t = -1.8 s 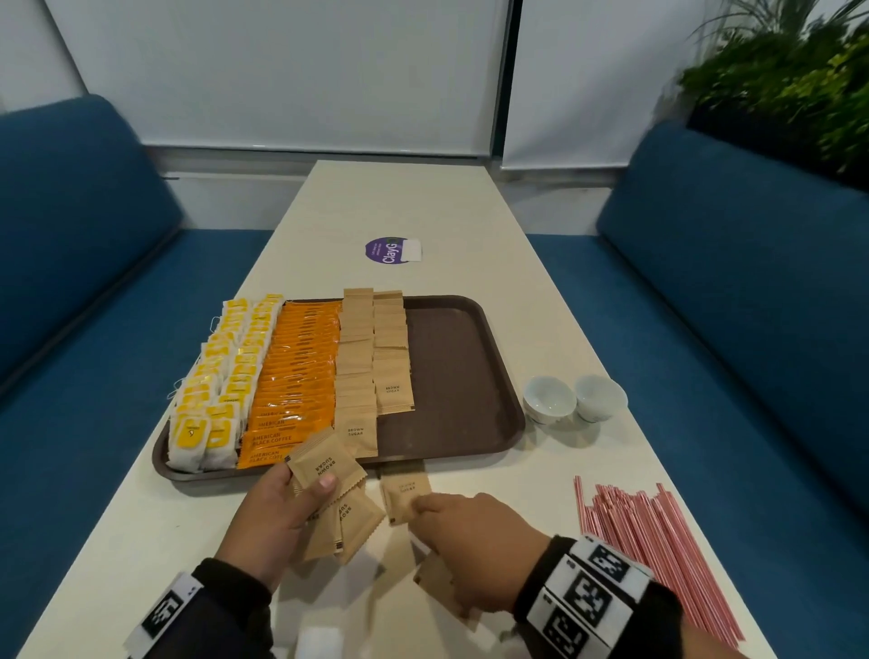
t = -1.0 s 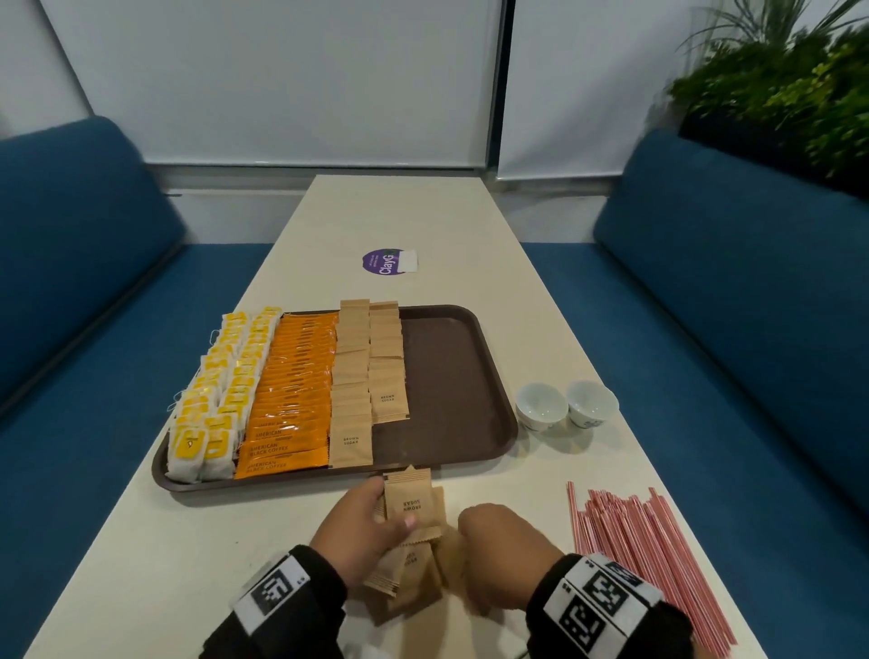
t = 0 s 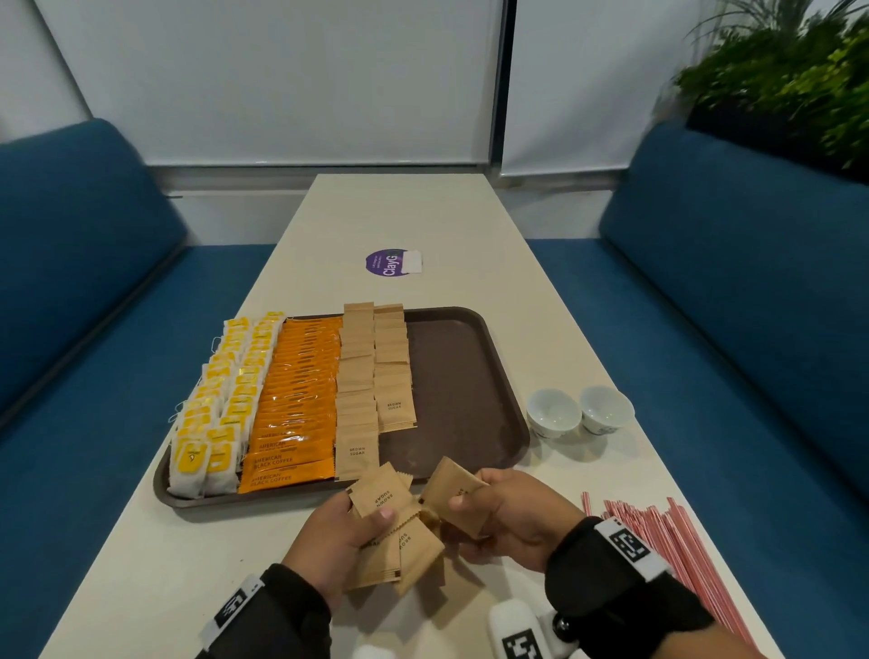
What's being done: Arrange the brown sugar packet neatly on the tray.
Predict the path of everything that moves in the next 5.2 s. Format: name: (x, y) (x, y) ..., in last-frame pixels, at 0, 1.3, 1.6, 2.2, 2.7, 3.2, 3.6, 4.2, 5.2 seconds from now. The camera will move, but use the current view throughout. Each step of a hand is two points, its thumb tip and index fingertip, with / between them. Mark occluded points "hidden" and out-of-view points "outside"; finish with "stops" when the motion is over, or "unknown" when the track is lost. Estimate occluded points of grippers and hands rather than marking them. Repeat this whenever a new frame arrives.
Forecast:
bunch of brown sugar packets: (391, 533) (357, 517) (347, 515) (345, 516) (367, 525) (372, 528) (348, 519) (346, 516) (336, 506)
brown sugar packet: (458, 496) (423, 406) (403, 415) (395, 419) (390, 419) hidden hidden hidden hidden
brown sugar packet: (382, 496) (344, 478) (334, 480) (332, 481) (348, 469) (388, 433) (412, 413) (397, 425) (395, 427)
brown sugar packet: hidden hidden hidden hidden hidden (358, 486) (331, 485) (332, 481) (328, 473)
left hand: (389, 515)/(388, 500) (356, 493)/(355, 472) (347, 494)/(346, 472) (345, 495)/(346, 472) (358, 480)/(358, 456) (375, 506)/(366, 481) (352, 501)/(344, 476) (349, 497)/(338, 476) (342, 481)/(339, 464)
right hand: (448, 508)/(453, 494) (428, 401)/(425, 403) (403, 407)/(412, 411) (398, 407)/(415, 403) (360, 484)/(384, 476) (407, 424)/(410, 433) (422, 422)/(424, 408) (402, 421)/(413, 401) (402, 498)/(409, 488)

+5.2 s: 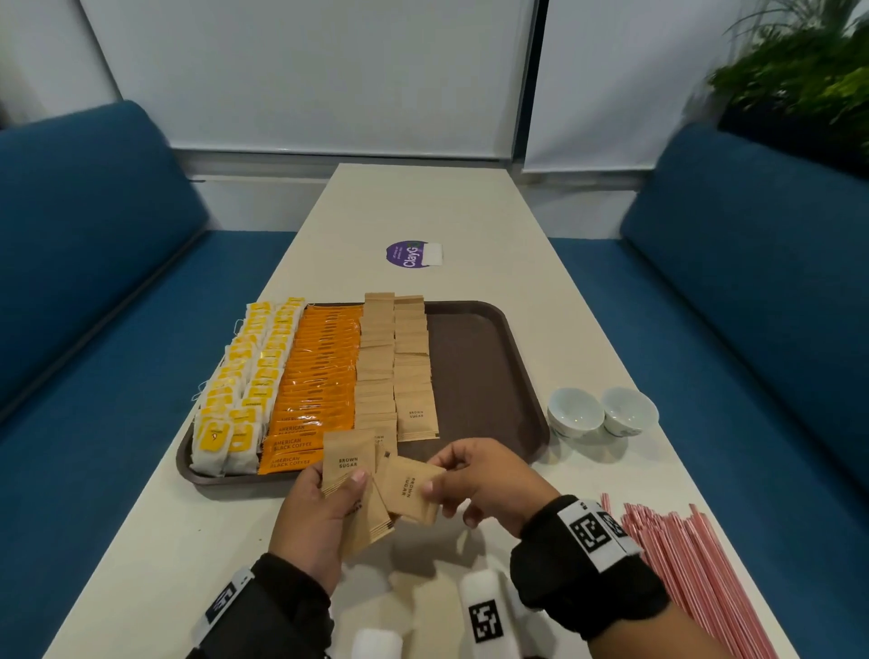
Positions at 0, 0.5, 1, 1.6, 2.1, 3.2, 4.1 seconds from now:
brown sugar packet: (410, 488) (436, 416) (417, 426) (416, 423) (416, 423) hidden hidden
brown sugar packet: hidden hidden hidden hidden (430, 469) (416, 438) (415, 429)
brown sugar packet: hidden hidden hidden hidden (404, 485) (375, 479) (384, 475)
left hand: (362, 468)/(360, 451) (353, 472)/(349, 456) (354, 472)/(351, 457) (358, 473)/(354, 455) (373, 482)/(368, 462) (348, 476)/(342, 458) (356, 468)/(355, 454)
right hand: (422, 488)/(429, 479) (445, 430)/(446, 417) (416, 412)/(428, 393) (426, 403)/(436, 403) (439, 454)/(441, 466) (423, 432)/(425, 429) (400, 459)/(399, 444)

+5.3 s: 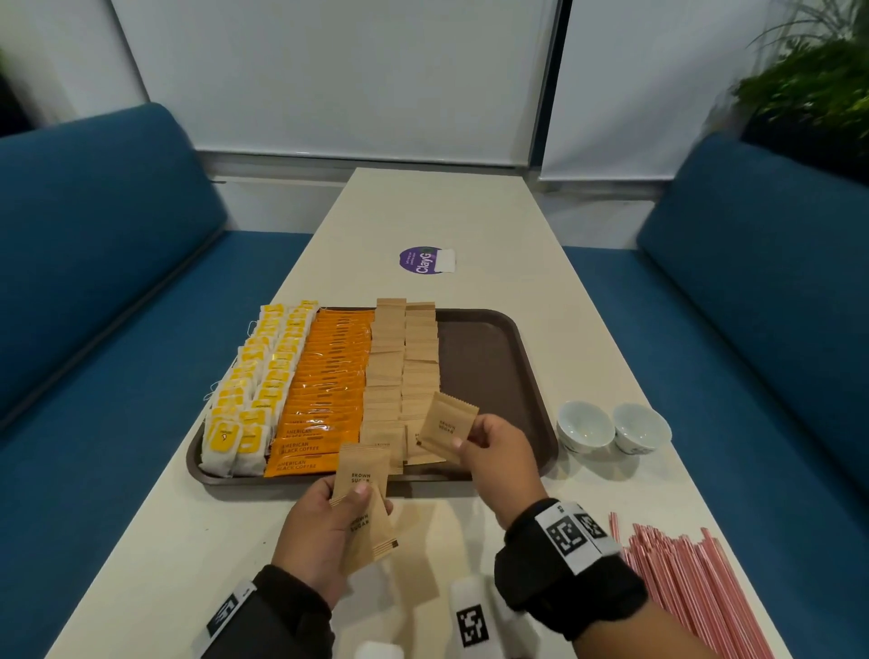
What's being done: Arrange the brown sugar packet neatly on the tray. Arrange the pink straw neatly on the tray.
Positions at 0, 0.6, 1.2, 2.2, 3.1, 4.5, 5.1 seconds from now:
bunch of brown sugar packets: (364, 505) (369, 499) (390, 538) (367, 531) (398, 500) hidden hidden
brown sugar packet: (447, 427) (423, 441) (422, 439) hidden hidden hidden hidden
brown sugar packet: (363, 472) (369, 463) (399, 476) (424, 444) (421, 440) hidden hidden
bundle of pink straws: (686, 591) (686, 591) (686, 591) (686, 591) (686, 591) (686, 591) (665, 627)
left hand: (365, 481)/(368, 473) (369, 475)/(371, 463) (394, 499)/(395, 472) (363, 522)/(363, 485) (390, 486)/(388, 454) (491, 516)/(502, 505) (641, 581)/(647, 594)
right hand: (452, 437)/(452, 429) (436, 445)/(439, 422) (412, 483)/(422, 487) (448, 435)/(443, 431) (415, 512)/(422, 489) (537, 469)/(561, 453) (637, 597)/(697, 588)

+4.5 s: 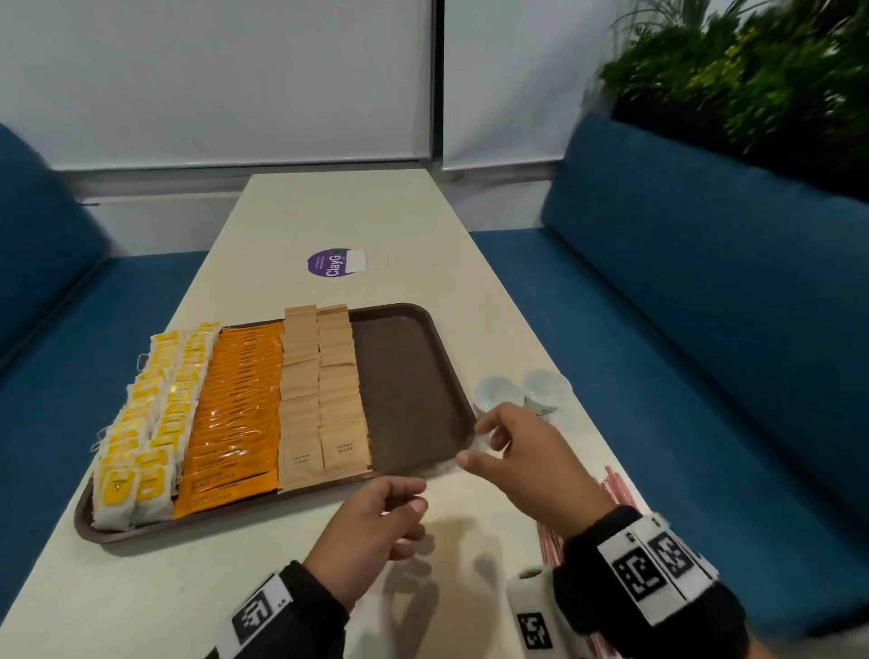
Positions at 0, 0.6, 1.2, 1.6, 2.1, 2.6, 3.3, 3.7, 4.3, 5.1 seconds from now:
bundle of pink straws: (604, 523) (592, 563) (571, 541) (573, 538) (542, 503) (533, 498) (527, 492) (526, 468) (412, 450) (397, 482)
left hand: (418, 501)/(427, 488) (558, 527)/(563, 537) (561, 528)/(577, 553) (552, 525)/(565, 537) (521, 509)/(546, 529) (508, 508)/(525, 516) (492, 513)/(499, 510) (481, 511)/(493, 515) (381, 455)/(425, 472) (380, 448)/(413, 427)
right hand: (451, 447)/(472, 427) (558, 542)/(608, 520) (557, 535)/(576, 511) (555, 537)/(568, 517) (556, 512)/(556, 505) (550, 512)/(548, 505) (542, 510)/(539, 500) (524, 488)/(524, 481) (381, 460)/(380, 438) (367, 517)/(366, 500)

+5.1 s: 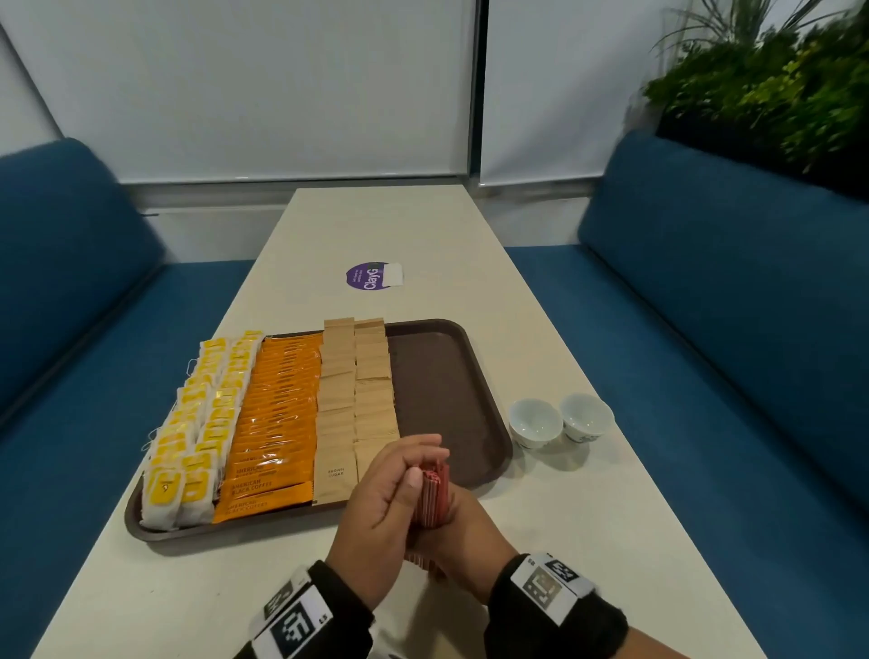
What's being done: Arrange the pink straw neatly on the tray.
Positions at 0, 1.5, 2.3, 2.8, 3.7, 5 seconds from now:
bundle of pink straws: (430, 505) (402, 495) (387, 495) (407, 454) (392, 510) (381, 456)
left hand: (416, 471)/(449, 450) (433, 483)/(444, 463) (413, 450)/(404, 446) (374, 449)/(427, 455) (419, 445)/(408, 427) (385, 396)/(364, 355)
right hand: (398, 538)/(398, 521) (375, 526)/(366, 507) (354, 552)/(364, 540) (365, 482)/(376, 473) (351, 557)/(350, 534) (352, 457)/(347, 456)

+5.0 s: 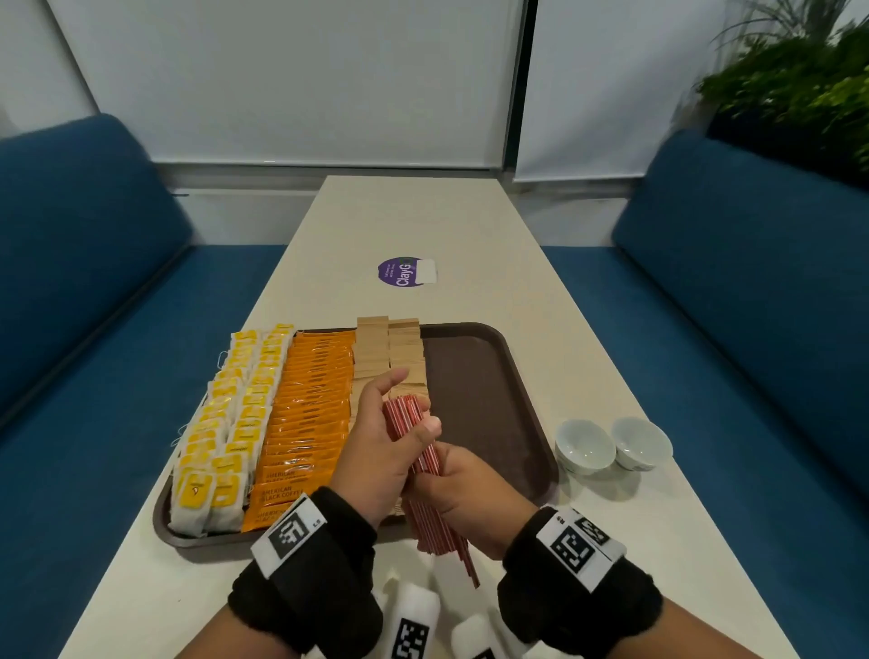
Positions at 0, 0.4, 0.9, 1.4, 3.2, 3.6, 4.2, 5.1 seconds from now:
bundle of pink straws: (425, 478) (427, 495) (460, 516) (454, 512) (467, 383) (466, 382) (459, 377) (462, 384)
left hand: (431, 412)/(411, 366) (429, 412)/(436, 402) (496, 528)/(517, 506) (485, 523)/(498, 516) (461, 387)/(460, 383) (464, 399)/(458, 392) (477, 410)/(466, 399) (484, 430)/(479, 433)
right hand: (394, 477)/(389, 476) (396, 501)/(386, 498) (429, 546)/(424, 534) (434, 545)/(430, 543) (474, 373)/(487, 360) (469, 377)/(474, 365) (476, 394)/(473, 382) (484, 347)/(480, 343)

